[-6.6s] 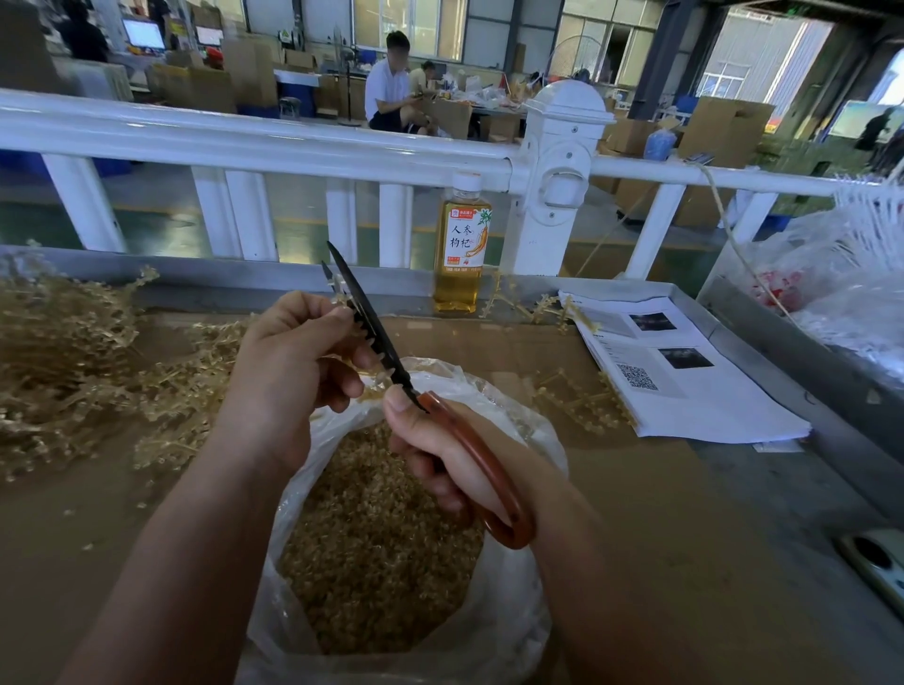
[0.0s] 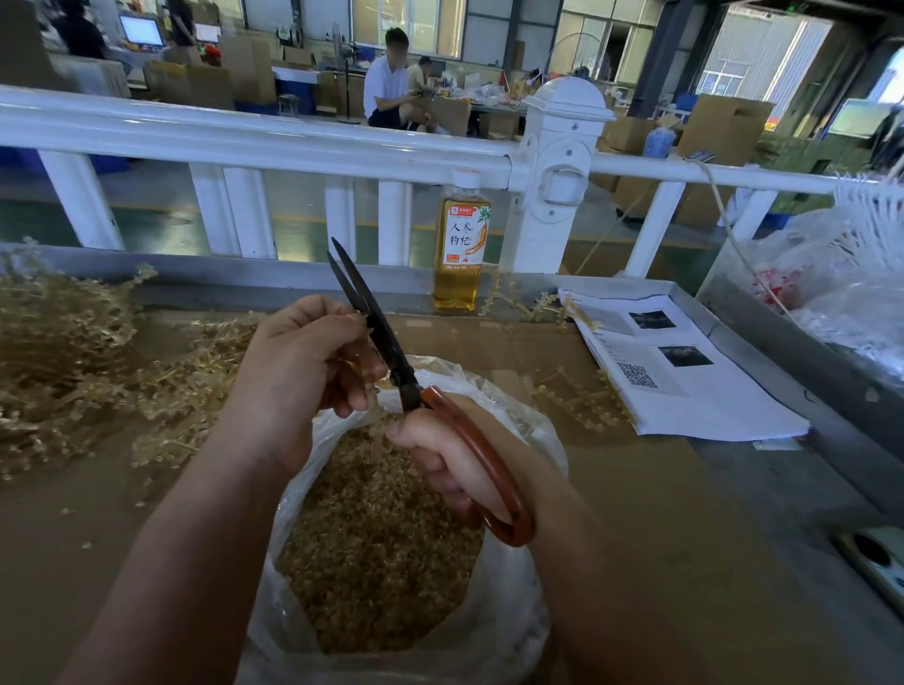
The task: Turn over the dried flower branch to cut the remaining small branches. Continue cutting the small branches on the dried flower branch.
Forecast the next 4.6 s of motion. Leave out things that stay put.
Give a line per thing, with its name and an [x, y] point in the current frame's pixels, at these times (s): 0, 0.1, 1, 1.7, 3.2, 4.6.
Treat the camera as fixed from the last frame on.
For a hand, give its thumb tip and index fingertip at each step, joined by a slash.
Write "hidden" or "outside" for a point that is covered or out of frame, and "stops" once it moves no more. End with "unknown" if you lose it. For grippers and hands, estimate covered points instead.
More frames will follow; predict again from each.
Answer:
red-handled scissors: hidden [408, 383] [445, 359] [490, 342] [498, 342] [502, 345]
dried flower branch: [371, 370] [371, 370] [386, 373] [430, 354] [409, 343] [415, 341]
left hand: [357, 317]/[365, 335] [353, 317]/[362, 337] [376, 322]/[377, 333] [410, 356]/[415, 398] [436, 394]/[443, 387] [429, 402]/[438, 403]

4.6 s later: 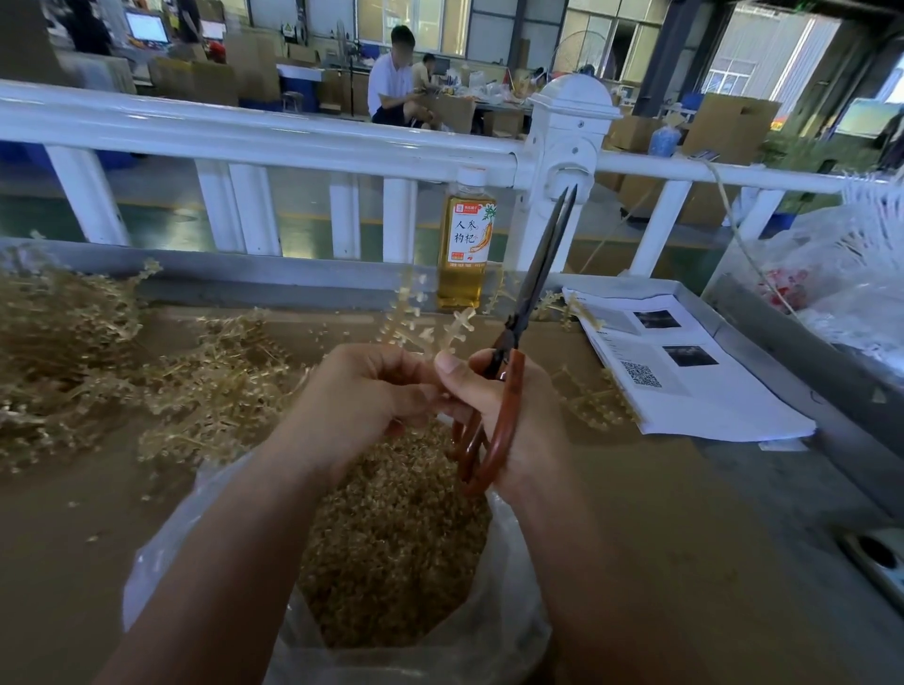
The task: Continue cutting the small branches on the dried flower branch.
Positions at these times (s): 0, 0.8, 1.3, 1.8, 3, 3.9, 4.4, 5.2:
red-handled scissors: [508, 340] [479, 339] [492, 336] [496, 339] [505, 334] [498, 335] stops
dried flower branch: [421, 336] [403, 410] [458, 359] [425, 353] [423, 361] [428, 350] [424, 346] [414, 355]
left hand: [434, 397]/[444, 398] [403, 294]/[421, 281] [462, 417]/[464, 388] [429, 393]/[444, 394] [426, 373]/[436, 384] [430, 353]/[438, 378] [418, 345]/[433, 356] [402, 333]/[423, 358]
right hand: [425, 357]/[452, 367] [406, 386]/[436, 371] [410, 375]/[419, 370] [404, 392]/[417, 372] [425, 381]/[460, 353] [416, 384]/[452, 363] [403, 372]/[452, 361] [416, 370]/[451, 363]

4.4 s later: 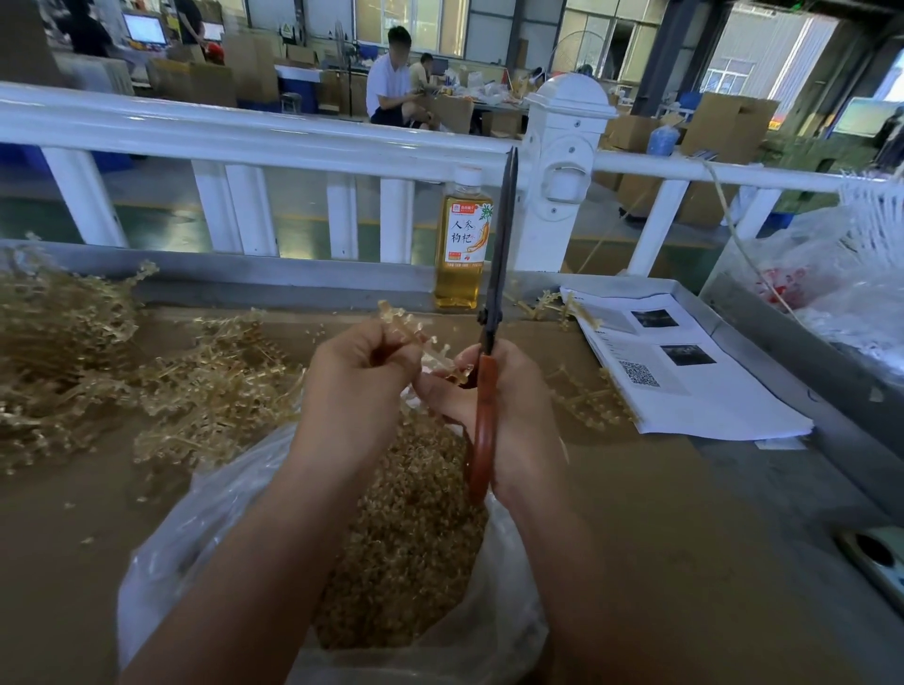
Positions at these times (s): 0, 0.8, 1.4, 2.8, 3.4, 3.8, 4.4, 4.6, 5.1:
red-handled scissors: [489, 332] [492, 332] [503, 333] [496, 334] [465, 349] [478, 339] [495, 329] stops
dried flower branch: [420, 346] [410, 355] [422, 373] [421, 331] [380, 315] [406, 329] [432, 342] stops
left hand: [413, 345]/[428, 356] [398, 333]/[418, 358] [408, 357]/[410, 356] [419, 337]/[429, 367] [382, 332]/[387, 341] [402, 361]/[408, 357] [422, 379]/[429, 373] [425, 377]/[431, 372] [415, 363]/[430, 364]
right hand: [399, 373]/[447, 361] [412, 370]/[446, 363] [423, 368]/[461, 361] [423, 349]/[451, 361] [411, 344]/[424, 386] [403, 366]/[437, 371] [423, 366]/[457, 361] stops

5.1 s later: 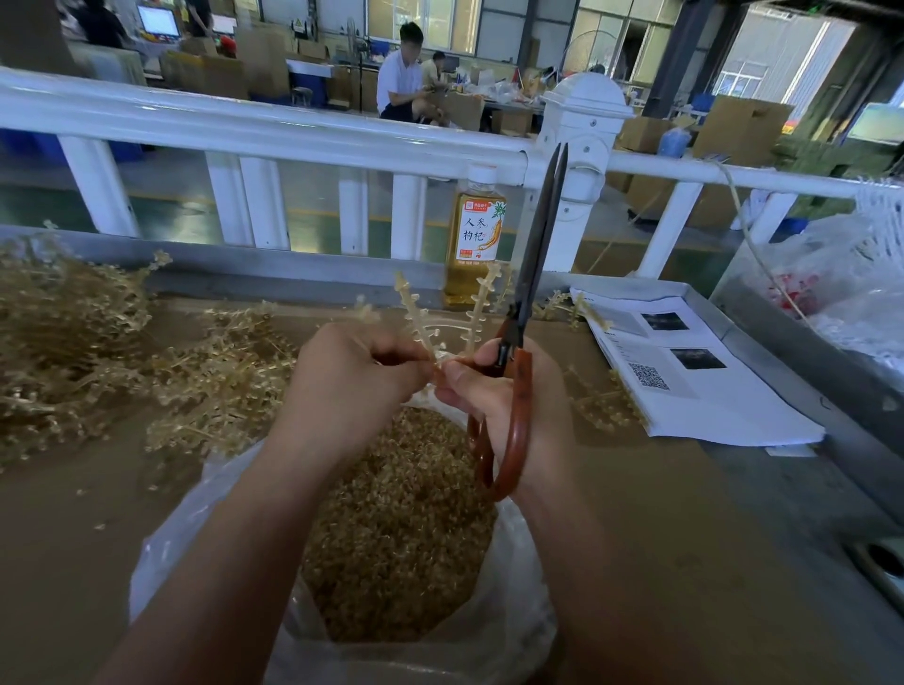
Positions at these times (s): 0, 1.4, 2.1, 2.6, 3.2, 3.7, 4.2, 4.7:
red-handled scissors: [511, 332] [416, 392] [416, 401] [417, 396] [416, 394] [415, 391] [424, 387] [424, 386]
dried flower branch: [438, 335] [310, 282] [338, 291] [339, 289] [337, 288] [332, 285] [358, 294] [362, 296]
left hand: [425, 360]/[441, 362] [329, 304]/[322, 311] [354, 324]/[339, 315] [357, 323]/[343, 310] [355, 322]/[342, 309] [352, 316]/[343, 309] [366, 317]/[366, 319] [368, 322]/[363, 317]
right hand: [437, 365]/[469, 358] [382, 391]/[409, 430] [386, 397]/[412, 445] [383, 399]/[406, 441] [383, 396]/[408, 435] [385, 393]/[380, 424] [394, 380]/[416, 429] [390, 381]/[417, 426]

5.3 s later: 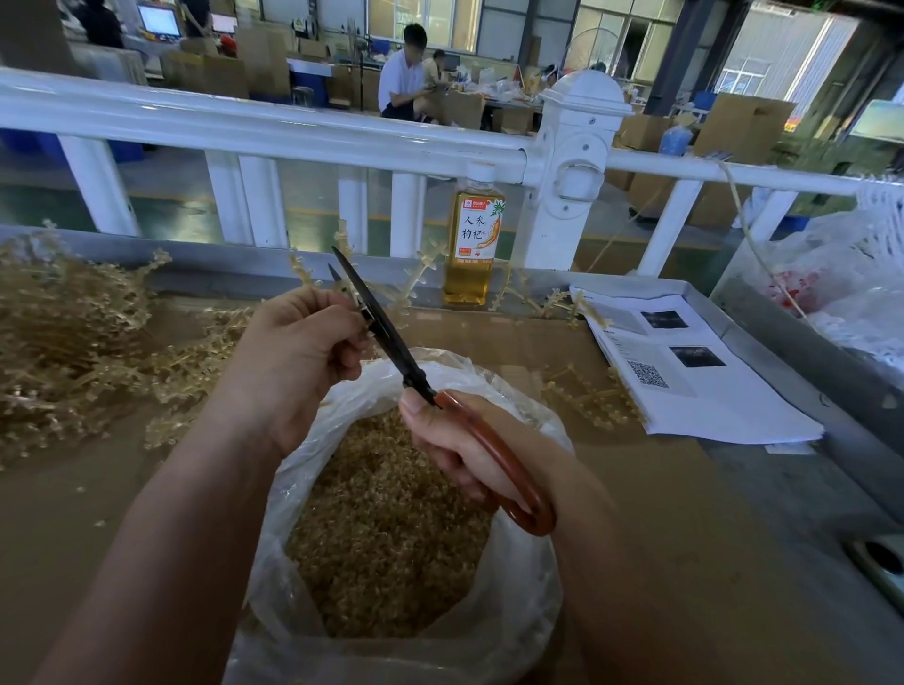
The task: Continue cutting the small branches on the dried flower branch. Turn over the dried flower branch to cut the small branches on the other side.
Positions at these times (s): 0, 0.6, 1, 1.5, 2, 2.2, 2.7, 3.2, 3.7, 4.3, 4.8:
red-handled scissors: [418, 381] [417, 379] [418, 381] [419, 383] [416, 380] [417, 379] [416, 378] [413, 377] [417, 376] [420, 386] [456, 355]
dried flower branch: [359, 292] [357, 287] [357, 290] [357, 291] [360, 294] [363, 297] [368, 299] [369, 299] [369, 302] [384, 318] [341, 306]
left hand: [359, 321]/[357, 315] [364, 314]/[361, 314] [363, 319]/[358, 317] [364, 320]/[365, 318] [354, 305]/[370, 320] [359, 308]/[373, 324] [366, 304]/[375, 322] [368, 308]/[377, 327] [369, 308]/[365, 321] [360, 322]/[359, 321] [329, 315]/[321, 322]
right hand: [383, 380]/[411, 421] [388, 368]/[418, 422] [389, 378]/[415, 420] [381, 381]/[407, 429] [385, 375]/[413, 422] [386, 371]/[410, 417] [382, 373]/[407, 420] [384, 373]/[406, 425] [386, 377]/[405, 420] [392, 385]/[418, 428] [420, 355]/[435, 399]

